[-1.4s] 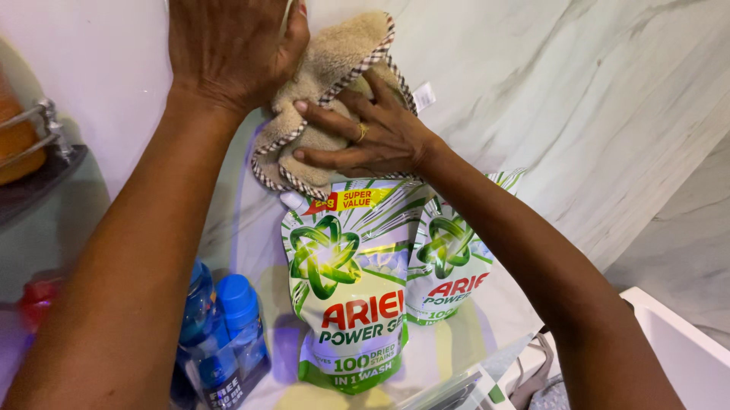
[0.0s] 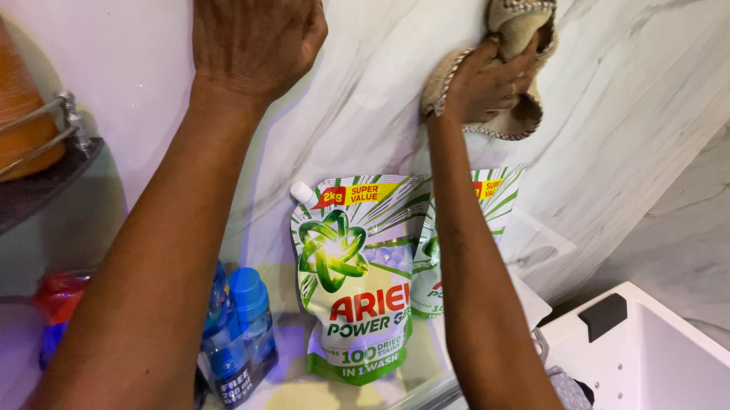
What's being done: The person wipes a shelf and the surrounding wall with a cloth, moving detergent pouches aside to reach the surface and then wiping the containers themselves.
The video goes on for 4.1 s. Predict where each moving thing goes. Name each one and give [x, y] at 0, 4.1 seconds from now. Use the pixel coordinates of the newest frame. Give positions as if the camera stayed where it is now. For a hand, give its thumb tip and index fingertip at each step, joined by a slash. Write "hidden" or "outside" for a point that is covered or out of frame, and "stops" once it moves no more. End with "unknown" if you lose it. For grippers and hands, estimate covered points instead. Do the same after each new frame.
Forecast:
beige cloth with checkered trim: [500, 71] [352, 63]
left hand: [299, 9]/[282, 22] [365, 75]/[394, 33]
right hand: [493, 43]/[540, 42] [402, 57]/[432, 34]

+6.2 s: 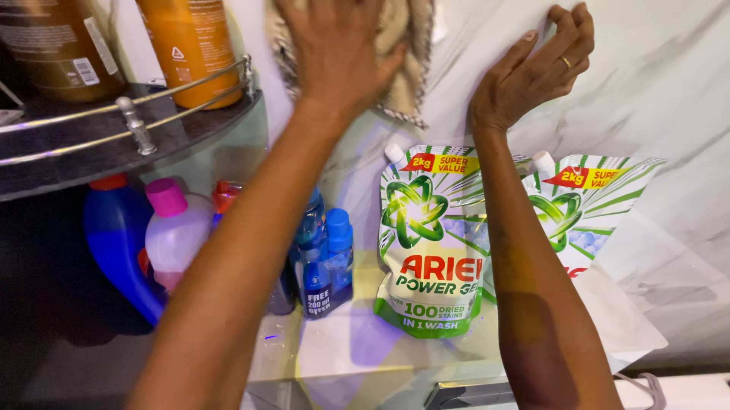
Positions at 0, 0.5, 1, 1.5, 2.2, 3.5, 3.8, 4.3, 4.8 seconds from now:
beige cloth with checkered trim: hidden [374, 83] [415, 89] [441, 78] [431, 100] [408, 260] [421, 264] [496, 342] [489, 409]
Ariel detergent pouch: [433, 241] [433, 241] [433, 241] [433, 241] [437, 236] [421, 226] [430, 227] stops
right hand: [530, 35]/[555, 13] [531, 36]/[555, 13] [525, 36]/[551, 14] [519, 36]/[557, 18] [431, 277]/[432, 252] [383, 256]/[439, 214] [409, 276]/[427, 240] [535, 329]/[508, 306] outside/[495, 350]

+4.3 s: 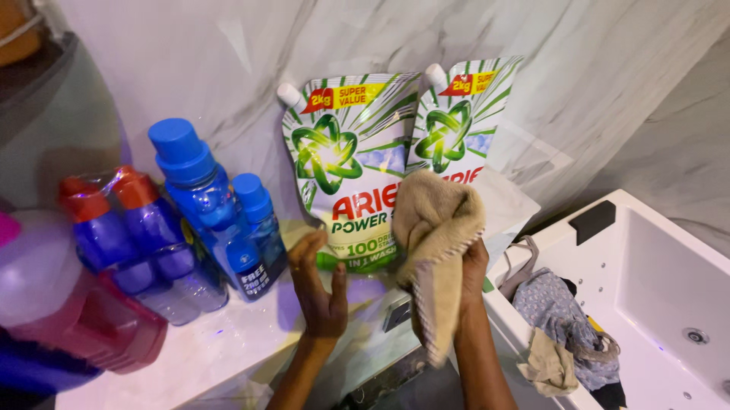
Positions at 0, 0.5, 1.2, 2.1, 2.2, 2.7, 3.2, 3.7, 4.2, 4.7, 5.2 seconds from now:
beige cloth with checkered trim: [437, 251] [453, 306] [475, 305] [495, 304] [497, 310] [456, 302] [465, 296] [477, 311] [464, 325] [510, 304] [495, 292]
left hand: [343, 263]/[323, 235] [412, 279]/[414, 240] [417, 303]/[410, 281] [403, 287]/[403, 280] [403, 286]/[403, 280] [467, 276]/[457, 272] [463, 279]/[457, 265] [457, 304]/[447, 263] [472, 321]/[465, 294] [431, 332]/[429, 317] [399, 288]/[403, 282]
right hand: [465, 229]/[439, 217] [488, 302]/[443, 258] [531, 266]/[531, 233] [597, 289]/[592, 281] [600, 293]/[597, 287] [475, 287]/[478, 284] [479, 281]/[479, 262] [513, 282]/[510, 276] [486, 309]/[485, 292] [599, 263]/[592, 262] [586, 268]/[587, 274]

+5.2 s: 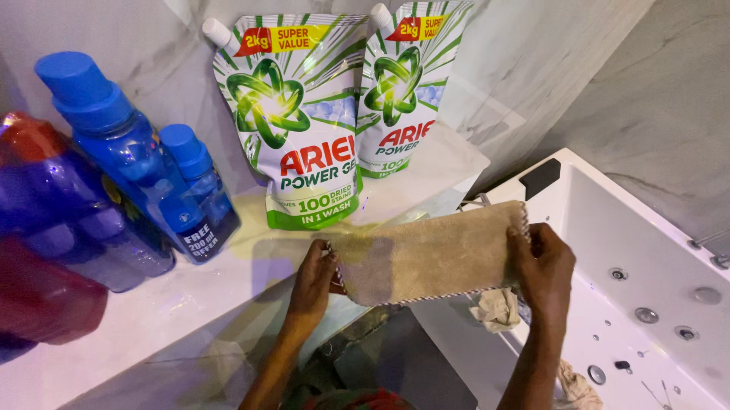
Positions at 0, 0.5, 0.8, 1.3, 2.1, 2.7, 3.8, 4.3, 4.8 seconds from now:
beige cloth with checkered trim: [428, 256] [371, 285] [368, 286] [393, 202] [316, 173] [312, 165] [306, 226] [306, 117] [241, 59]
Ariel detergent pouch: [299, 123] [299, 123] [299, 123] [299, 123] [303, 135] [291, 145] [292, 143] [285, 148] [284, 153]
left hand: [335, 257]/[340, 250] [362, 265]/[361, 260] [353, 267]/[357, 258] [279, 196]/[235, 165] [252, 149]/[263, 154] [257, 183]/[258, 174] [251, 188]/[258, 171] [257, 139]/[194, 86] [188, 79]/[202, 70]
right hand: [511, 230]/[513, 236] [377, 270]/[386, 263] [363, 286]/[379, 260] [407, 218]/[420, 201] [306, 218]/[308, 163] [305, 208]/[308, 151] [303, 259]/[284, 229] [314, 150]/[312, 98] [254, 116]/[221, 51]

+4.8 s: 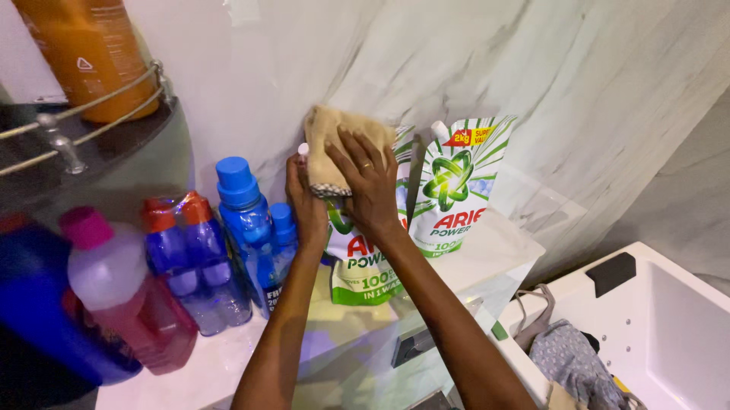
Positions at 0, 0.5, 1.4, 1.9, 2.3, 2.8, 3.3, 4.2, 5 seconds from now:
beige cloth with checkered trim: [344, 148] [372, 176] [374, 175] [385, 172] [377, 198] [393, 243] [420, 234] [367, 324] [405, 314]
left hand: [306, 161]/[314, 155] [317, 146]/[314, 147] [326, 148]/[324, 149] [326, 158]/[326, 151] [320, 178]/[322, 167] [318, 190]/[322, 180] [312, 196]/[320, 187] [318, 195]/[326, 191] [320, 191]/[328, 189]
right hand: [348, 187]/[333, 143] [376, 206]/[366, 183] [375, 202]/[370, 181] [385, 199]/[381, 172] [378, 232]/[373, 201] [386, 268]/[395, 242] [414, 246]/[421, 227] [374, 340]/[365, 317] [394, 325]/[392, 312]

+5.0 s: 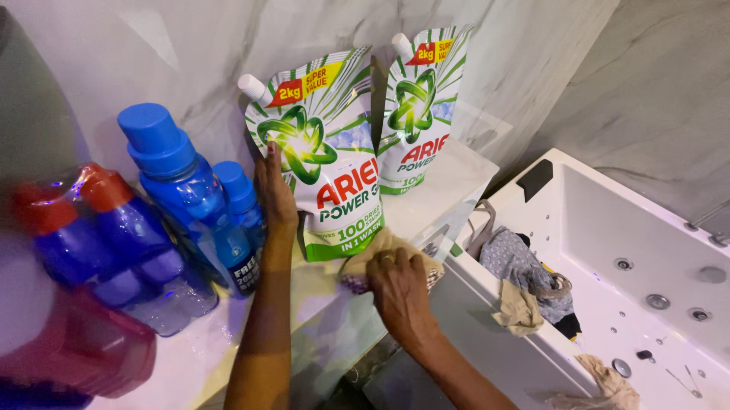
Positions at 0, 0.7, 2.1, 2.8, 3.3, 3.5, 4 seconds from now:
beige cloth with checkered trim: [390, 264] [359, 214] [343, 152] [304, 182] [367, 224] [366, 223] [361, 211]
Ariel detergent pouch: [326, 159] [315, 167] [306, 174] [299, 177] [307, 179] [309, 176] [309, 168]
left hand: [270, 150]/[276, 146] [257, 158]/[262, 147] [253, 168]/[262, 159] [274, 222]/[263, 205] [287, 231]/[266, 212] [284, 232]/[262, 210] [329, 253]/[276, 219]
right hand: [381, 278]/[377, 265] [357, 252]/[351, 211] [327, 186]/[327, 148] [309, 222]/[276, 193] [355, 261]/[362, 223] [343, 269]/[361, 223] [337, 252]/[353, 207]

